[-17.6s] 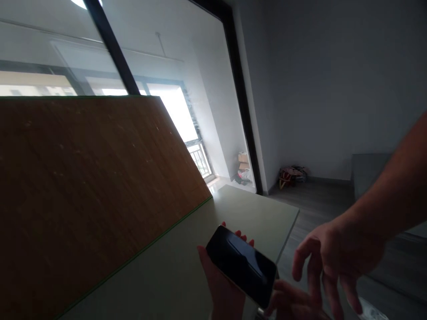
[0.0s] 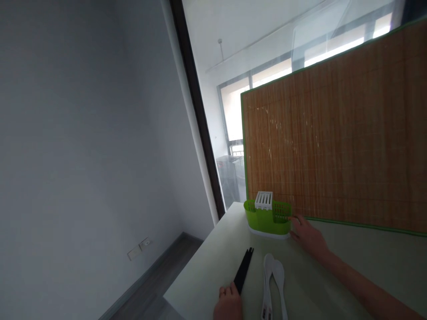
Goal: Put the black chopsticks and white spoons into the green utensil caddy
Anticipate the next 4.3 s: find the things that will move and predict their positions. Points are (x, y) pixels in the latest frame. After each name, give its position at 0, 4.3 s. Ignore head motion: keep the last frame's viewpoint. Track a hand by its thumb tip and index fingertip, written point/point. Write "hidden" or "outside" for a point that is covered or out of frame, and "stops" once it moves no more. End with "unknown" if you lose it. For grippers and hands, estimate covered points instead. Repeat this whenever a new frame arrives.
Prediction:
green utensil caddy: (268, 218) (303, 229)
left hand: (230, 295)/(234, 285) (301, 217)/(289, 202)

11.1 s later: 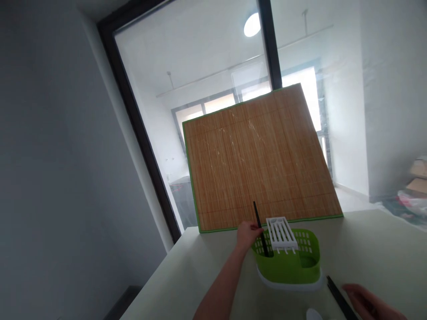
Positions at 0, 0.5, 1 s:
left hand: (262, 230)/(260, 230) (266, 237)/(265, 237) (252, 267)/(253, 259)

